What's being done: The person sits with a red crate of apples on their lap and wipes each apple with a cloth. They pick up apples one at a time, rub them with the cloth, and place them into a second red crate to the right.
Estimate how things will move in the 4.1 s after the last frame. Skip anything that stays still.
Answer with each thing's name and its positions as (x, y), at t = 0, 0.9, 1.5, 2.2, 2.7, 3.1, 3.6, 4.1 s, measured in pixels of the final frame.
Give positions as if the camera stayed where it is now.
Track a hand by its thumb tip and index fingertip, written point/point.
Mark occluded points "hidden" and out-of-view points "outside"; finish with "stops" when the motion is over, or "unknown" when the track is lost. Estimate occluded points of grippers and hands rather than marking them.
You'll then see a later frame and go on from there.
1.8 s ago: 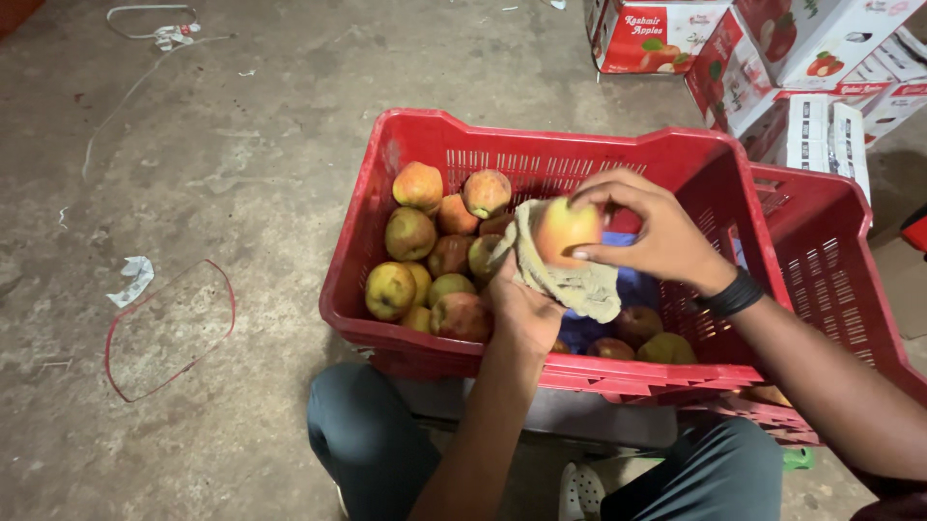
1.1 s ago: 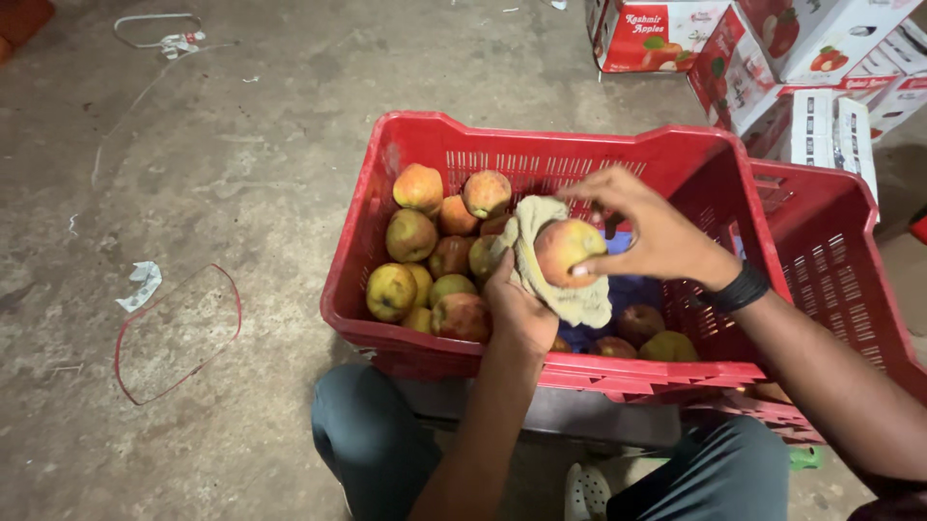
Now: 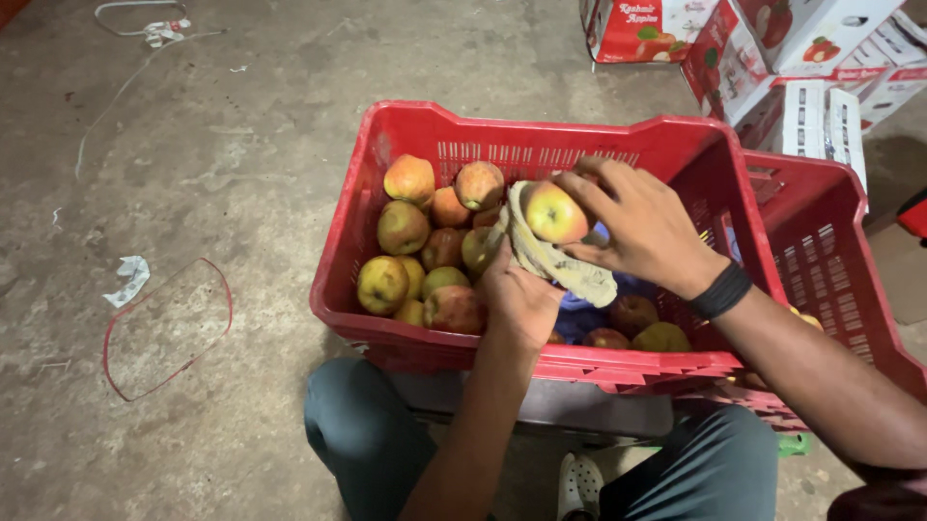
pale beige cloth: (553, 260) (542, 277) (554, 272) (539, 270) (552, 262) (546, 273) (535, 257) (556, 270)
large yellow-red apple: (556, 213) (555, 246) (550, 227) (557, 250) (558, 217) (552, 233) (568, 255) (557, 219)
right hand: (564, 250)/(559, 175) (563, 281)/(543, 221) (568, 264)/(552, 195) (569, 273)/(552, 206) (563, 253)/(558, 180) (562, 275)/(549, 198) (573, 291)/(549, 224) (571, 265)/(554, 182)

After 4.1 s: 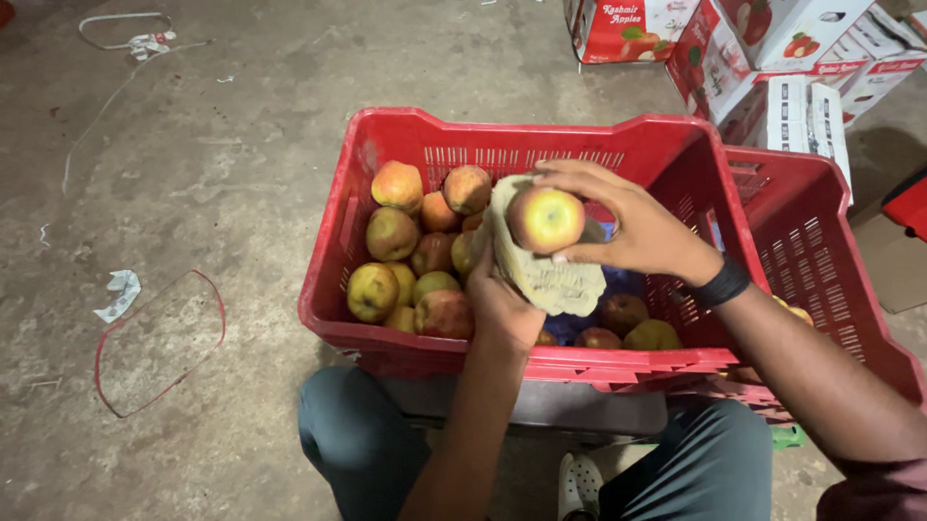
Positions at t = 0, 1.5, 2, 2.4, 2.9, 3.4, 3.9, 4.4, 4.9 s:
pale beige cloth: (547, 269) (524, 242) (539, 262) (543, 262) (521, 246) (519, 242) (525, 234) (543, 282) (545, 282)
large yellow-red apple: (546, 219) (556, 255) (553, 221) (560, 208) (547, 246) (553, 250) (547, 250) (556, 248) (543, 252)
right hand: (560, 264)/(541, 182) (567, 283)/(538, 226) (566, 247)/(555, 174) (560, 251)/(554, 166) (557, 287)/(527, 212) (560, 281)/(529, 213) (563, 250)/(548, 176) (575, 283)/(537, 227) (561, 267)/(533, 215)

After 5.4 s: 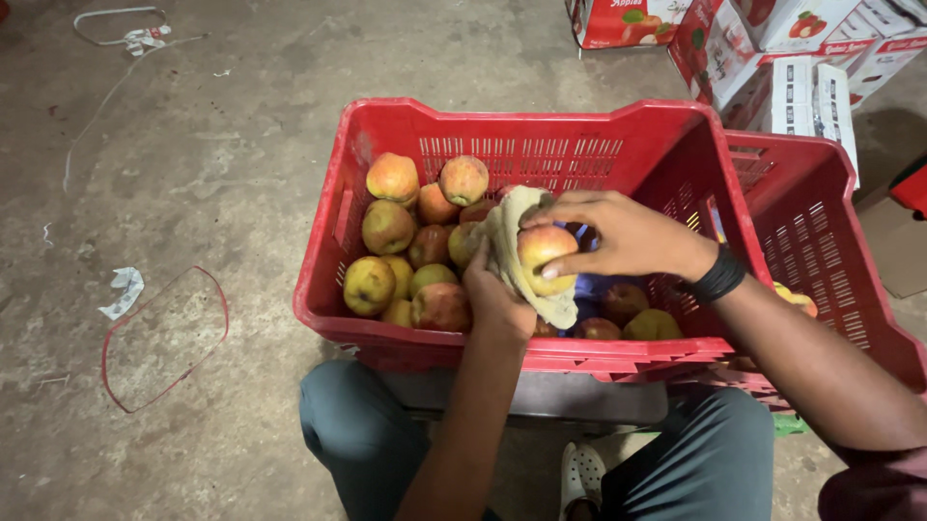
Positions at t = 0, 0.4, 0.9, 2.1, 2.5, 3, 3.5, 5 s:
pale beige cloth: (516, 258) (514, 221) (531, 246) (525, 252) (530, 253) (517, 240) (512, 254) (524, 249)
large yellow-red apple: (547, 258) (553, 275) (826, 216) hidden hidden hidden hidden hidden
small red-yellow apple: (624, 301) (624, 301) (624, 301) (625, 301) (625, 298) (568, 182) (531, 255) (548, 275)
left hand: (482, 236)/(511, 210) (477, 235)/(512, 211) (473, 236)/(500, 208) (469, 231)/(498, 209) (476, 236)/(509, 214) (465, 239)/(488, 208) (470, 236)/(505, 211) (481, 238)/(517, 213)
right hand: (552, 278)/(526, 226) (563, 280)/(521, 247) (832, 239)/(812, 164) (615, 316)/(601, 294) (617, 315)/(605, 304) (600, 165)/(575, 149) (546, 266)/(523, 224) (543, 299)/(515, 250)

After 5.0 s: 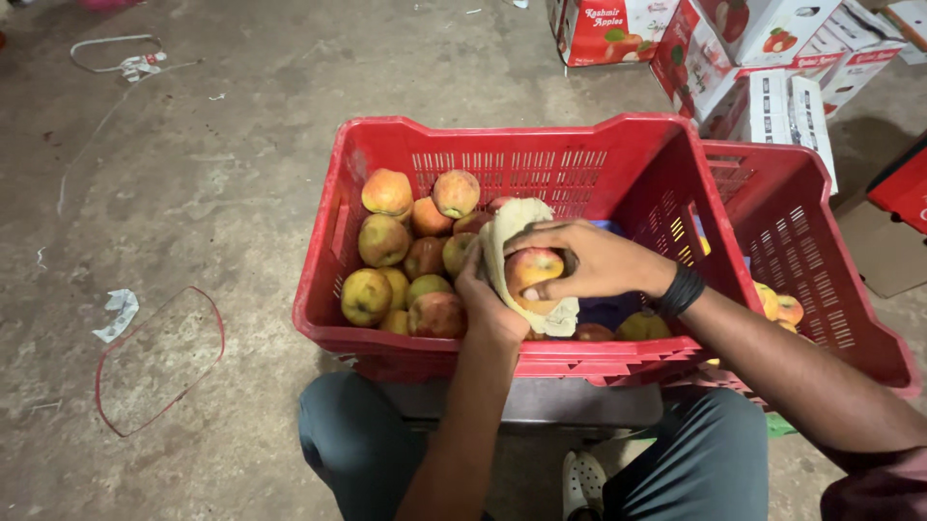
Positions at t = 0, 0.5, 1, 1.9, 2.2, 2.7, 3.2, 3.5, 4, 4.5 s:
pale beige cloth: (514, 253) (495, 268) (490, 259) (493, 256) (497, 255) (501, 264) (505, 255) (501, 261) (516, 274) (521, 273)
small red-yellow apple: (535, 274) (514, 246) (510, 243) (512, 232) (514, 250) (510, 228) (516, 226) (521, 246) (511, 240) (521, 246)
left hand: (473, 243)/(507, 219) (460, 252)/(482, 220) (444, 252)/(473, 215) (442, 246)/(474, 212) (443, 242)/(473, 211) (457, 236)/(483, 212) (457, 239)/(477, 212) (462, 240)/(492, 218) (466, 228)/(495, 204) (468, 235)/(504, 212)
right hand: (532, 298)/(504, 253) (521, 282)/(505, 220) (529, 228)/(523, 206) (518, 241)/(516, 188) (523, 258)/(511, 226) (514, 261)/(506, 200) (529, 219)/(513, 185) (518, 270)/(500, 225) (529, 274)/(501, 209) (531, 246)/(531, 192)

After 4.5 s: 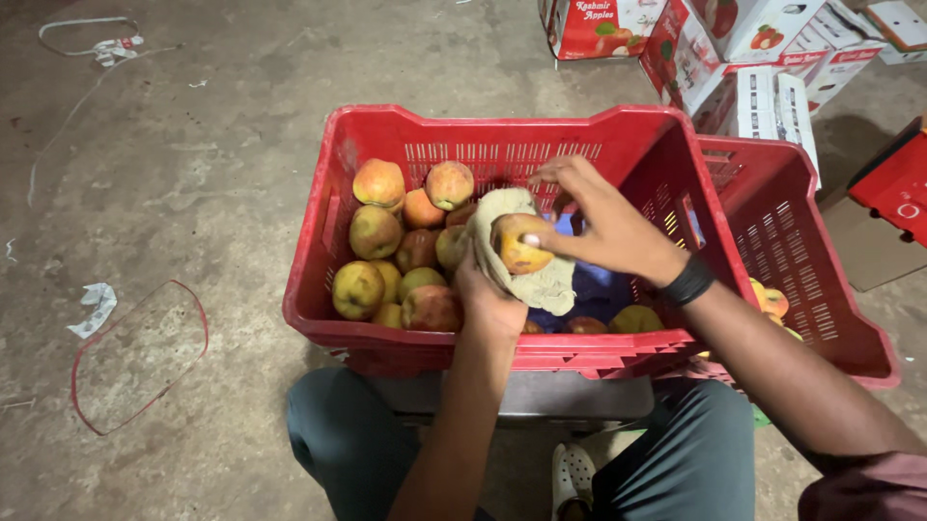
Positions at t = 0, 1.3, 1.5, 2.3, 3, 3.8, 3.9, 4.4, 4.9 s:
pale beige cloth: (521, 271) (521, 282) (524, 278) (517, 276) (520, 279) (503, 269) (506, 271) (498, 248) (482, 250)
left hand: (468, 231)/(504, 208) (478, 224)/(510, 204) (489, 224)/(510, 205) (479, 232)/(505, 213) (470, 236)/(503, 209) (460, 246)/(488, 214) (461, 246)/(490, 217) (456, 242)/(486, 215) (441, 245)/(473, 212)
right hand: (536, 244)/(535, 188) (541, 256)/(531, 211) (528, 280)/(515, 217) (534, 280)/(520, 219) (531, 272)/(520, 217) (528, 276)/(519, 215) (531, 280)/(524, 222) (541, 219)/(536, 223) (528, 290)/(506, 221)

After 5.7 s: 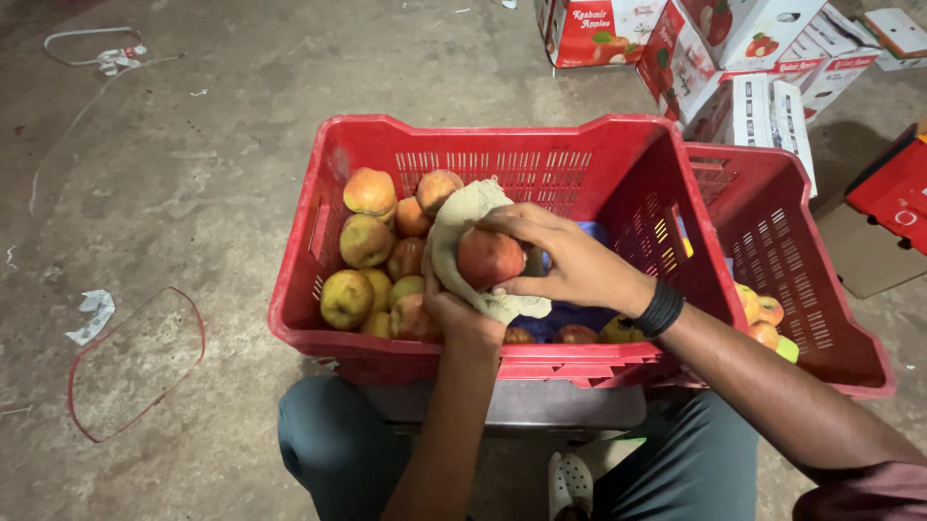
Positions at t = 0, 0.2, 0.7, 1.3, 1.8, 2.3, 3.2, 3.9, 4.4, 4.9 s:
pale beige cloth: (466, 246) (472, 239) (477, 259) (475, 261) (477, 257) (485, 253) (479, 254) (475, 252) (487, 253) (491, 235)
small red-yellow apple: (490, 256) (499, 265) (498, 260) (501, 260) (508, 256) (502, 255) (516, 258) (502, 264) (504, 251) (512, 269)
left hand: (426, 245)/(458, 214) (430, 246)/(463, 218) (435, 251)/(466, 221) (436, 248)/(466, 219) (441, 246)/(471, 219) (453, 246)/(482, 215) (440, 250)/(470, 222) (439, 248)/(474, 219) (440, 248)/(471, 219) (446, 244)/(483, 219)
right hand: (503, 291)/(484, 222) (509, 276)/(489, 228) (507, 296)/(490, 228) (512, 292)/(489, 228) (509, 294)/(493, 218) (514, 274)/(499, 208) (518, 286)/(501, 230) (506, 298)/(491, 232) (508, 258)/(505, 217) (516, 262)/(499, 241)

